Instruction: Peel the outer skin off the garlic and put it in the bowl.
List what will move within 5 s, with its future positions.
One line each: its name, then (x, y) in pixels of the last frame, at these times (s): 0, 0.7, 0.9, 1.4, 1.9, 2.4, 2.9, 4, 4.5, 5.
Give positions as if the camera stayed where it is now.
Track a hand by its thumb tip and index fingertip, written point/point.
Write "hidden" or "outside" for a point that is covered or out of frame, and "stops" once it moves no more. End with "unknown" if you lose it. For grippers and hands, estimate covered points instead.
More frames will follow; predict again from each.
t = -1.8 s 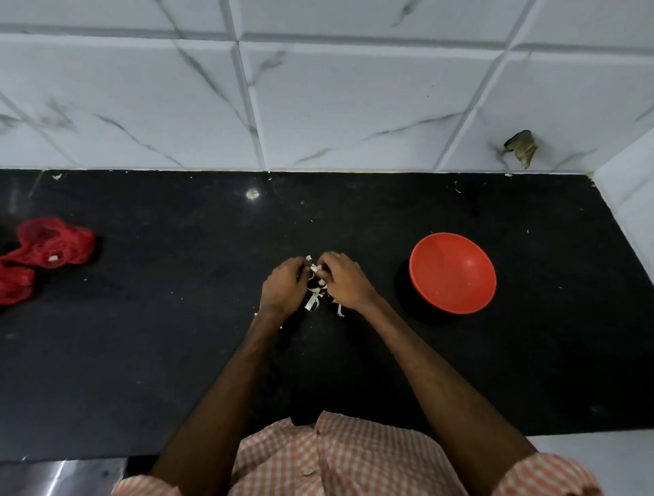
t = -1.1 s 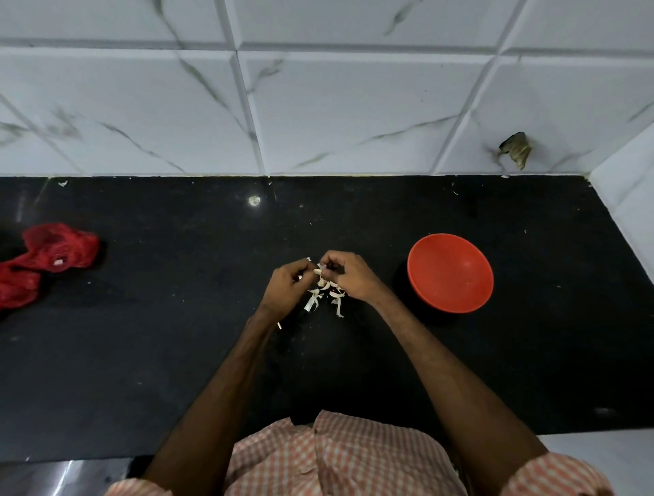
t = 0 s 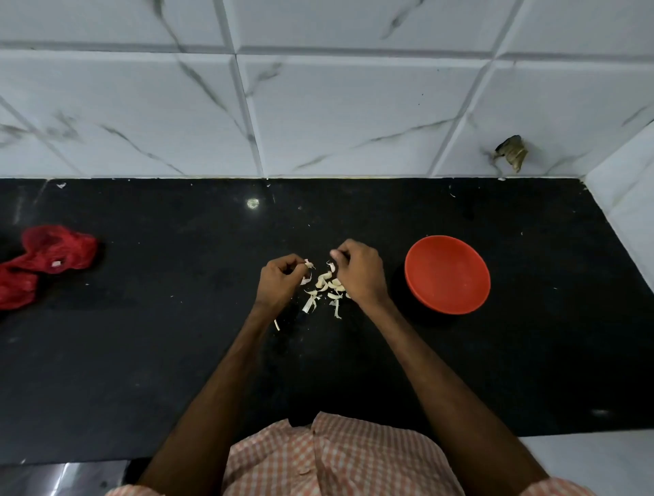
small garlic clove: (309, 264) (313, 260) (314, 259) (319, 254) (320, 254) (319, 248) (322, 250) (324, 252) (324, 260) (324, 253)
left hand: (305, 267)/(310, 276) (309, 261)/(312, 269) (306, 263)/(311, 271) (317, 255)/(319, 267) (316, 257)/(322, 267) (319, 252)/(323, 262) (319, 255)/(323, 266) (315, 253)/(321, 251) (319, 257)/(322, 263) (318, 250)/(321, 258)
right hand: (335, 252)/(336, 253) (322, 258)/(316, 261) (325, 256)/(319, 259) (327, 250)/(324, 254) (322, 253)/(318, 256) (324, 249)/(320, 249) (329, 249)/(322, 251) (332, 255)/(330, 247) (331, 260)/(338, 243) (332, 257)/(343, 243)

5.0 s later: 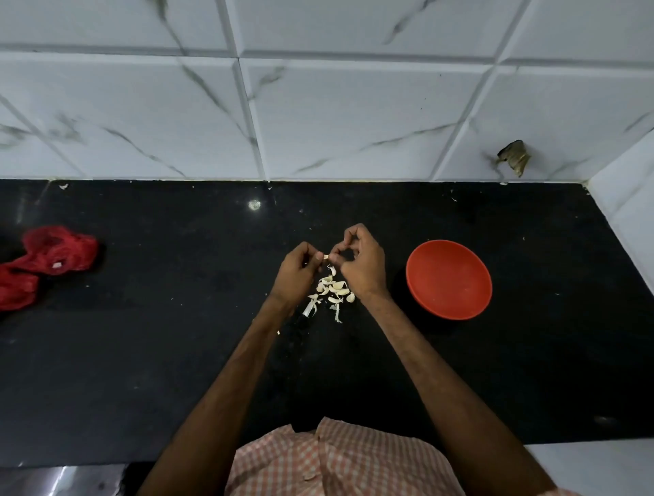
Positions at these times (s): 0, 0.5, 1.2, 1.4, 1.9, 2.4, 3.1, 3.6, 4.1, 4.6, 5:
small garlic clove: (325, 257) (321, 244) (322, 246) (317, 248) (311, 243) (319, 245) (321, 243) (315, 239) (316, 239) (333, 243) (408, 255)
left hand: (319, 254)/(321, 261) (315, 247)/(324, 254) (318, 247)/(322, 250) (315, 249)/(320, 248) (310, 245)/(315, 244) (316, 247)/(317, 246) (318, 245)/(323, 240) (310, 244)/(315, 240) (312, 244)/(316, 241) (332, 247)/(329, 241) (368, 249)/(375, 244)
right hand: (333, 261)/(344, 247) (326, 251)/(338, 235) (328, 245)/(333, 229) (326, 250)/(330, 233) (328, 256)/(328, 244) (322, 247)/(322, 251) (327, 245)/(327, 248) (329, 245)/(328, 248) (344, 255)/(333, 249) (353, 239)/(335, 236) (437, 249)/(410, 244)

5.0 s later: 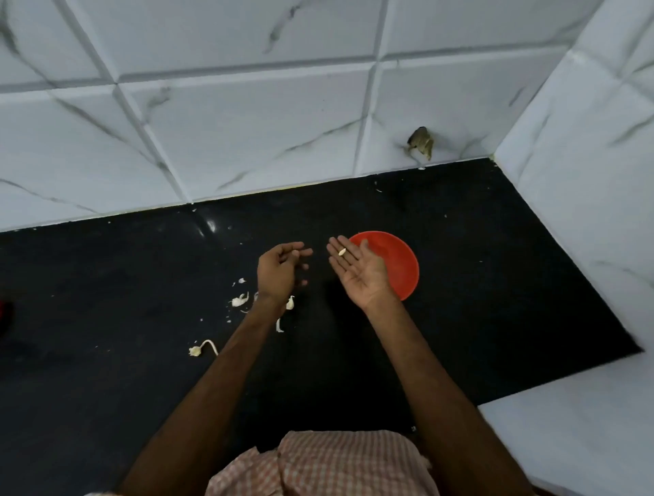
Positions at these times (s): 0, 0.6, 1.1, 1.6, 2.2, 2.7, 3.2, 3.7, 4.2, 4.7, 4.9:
small garlic clove: (342, 252) (353, 285) stops
garlic clove: hidden hidden (290, 315) (281, 310) (263, 300) (281, 299) (278, 287) (263, 290) (251, 268) (257, 284) (256, 286)
left hand: (295, 254)/(302, 248) (244, 287)/(251, 297) (260, 322)/(261, 318) (255, 305)/(256, 302) (261, 302)/(258, 307) (243, 304)/(242, 300) (251, 299)/(254, 293) (261, 296)/(261, 313) (243, 273)/(261, 282) (252, 285)/(259, 298) (250, 286)/(258, 297)
right hand: (360, 241)/(336, 242) (311, 289)/(306, 276) (297, 309)/(293, 307) (282, 315)/(285, 311) (265, 302)/(263, 297) (280, 305)/(273, 289) (279, 290)/(272, 284) (263, 295)/(261, 292) (251, 275)/(248, 271) (260, 287)/(254, 285) (258, 287)/(257, 288)

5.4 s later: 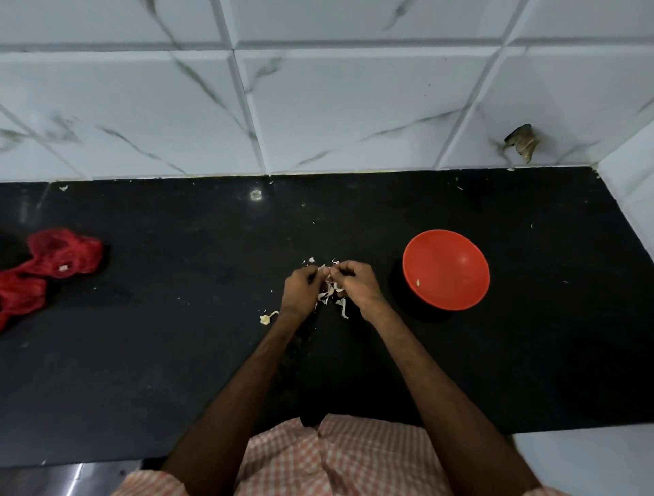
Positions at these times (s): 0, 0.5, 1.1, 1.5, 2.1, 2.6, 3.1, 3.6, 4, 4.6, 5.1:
garlic clove: (328, 268) (325, 267) (326, 265) (324, 267) (336, 261) (341, 256) (331, 263) (328, 261) (339, 257) (349, 284) (359, 271)
left hand: (326, 270)/(328, 281) (323, 266)/(322, 273) (323, 266)/(324, 269) (321, 269)/(321, 271) (333, 263)/(336, 266) (337, 257)/(338, 261) (328, 267)/(329, 269) (322, 265)/(327, 266) (329, 262)/(331, 264) (324, 276)/(322, 268) (321, 278)/(324, 273)
right hand: (332, 271)/(329, 272) (329, 270)/(326, 269) (331, 267)/(328, 267) (330, 267)/(327, 271) (337, 264)/(336, 265) (343, 259)/(342, 258) (334, 269)/(332, 269) (329, 264)/(328, 264) (342, 261)/(335, 261) (352, 288)/(356, 272) (361, 274)/(356, 266)

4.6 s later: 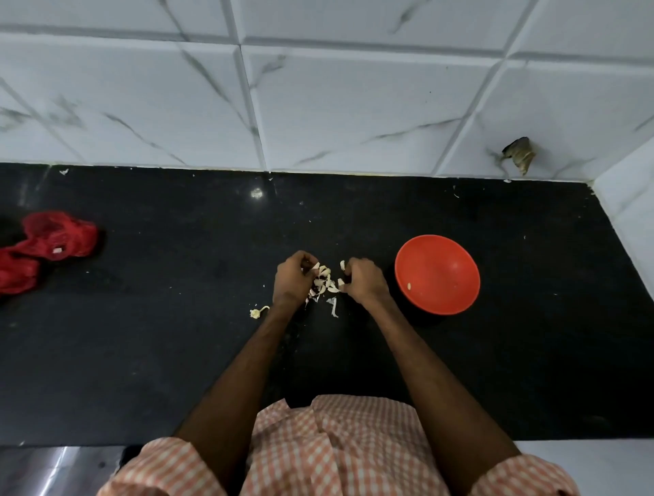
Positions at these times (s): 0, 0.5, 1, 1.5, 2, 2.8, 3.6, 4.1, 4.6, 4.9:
garlic clove: (341, 282) (351, 270) (342, 265) (335, 263) (334, 258) (331, 250) (331, 246) (337, 241) stops
left hand: (316, 272)/(315, 264) (314, 274)/(316, 269) (319, 274)/(321, 271) (333, 262)/(331, 265) (333, 260)/(335, 265) (332, 252)/(329, 263) (329, 247)/(328, 260) (331, 247)/(332, 256) (322, 245)/(317, 263) (332, 248)/(333, 245)
right hand: (343, 286)/(349, 271) (354, 273)/(349, 265) (343, 263)/(342, 261) (337, 259)/(335, 258) (338, 258)/(335, 257) (332, 250)/(334, 256) (332, 244)/(333, 248) (336, 239)/(335, 244) stops

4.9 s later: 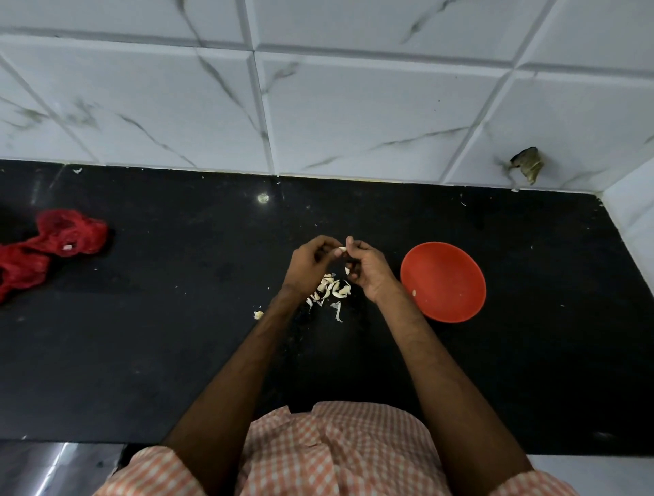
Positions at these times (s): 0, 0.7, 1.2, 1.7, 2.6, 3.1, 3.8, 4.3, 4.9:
garlic clove: (342, 248) (336, 241) (342, 239) (340, 238) (338, 236) (345, 237) (342, 238) (337, 235) (334, 238)
left hand: (338, 252)/(339, 250) (333, 242)/(337, 256) (338, 238)/(341, 254) (336, 235)/(333, 248) (332, 239)/(338, 242) (342, 243)/(342, 240) (338, 242)/(341, 246) (333, 239)/(337, 244) (333, 242)/(332, 239)
right hand: (344, 240)/(345, 247) (337, 239)/(338, 243) (343, 233)/(344, 241) (345, 232)/(345, 236) (342, 232)/(340, 240) stops

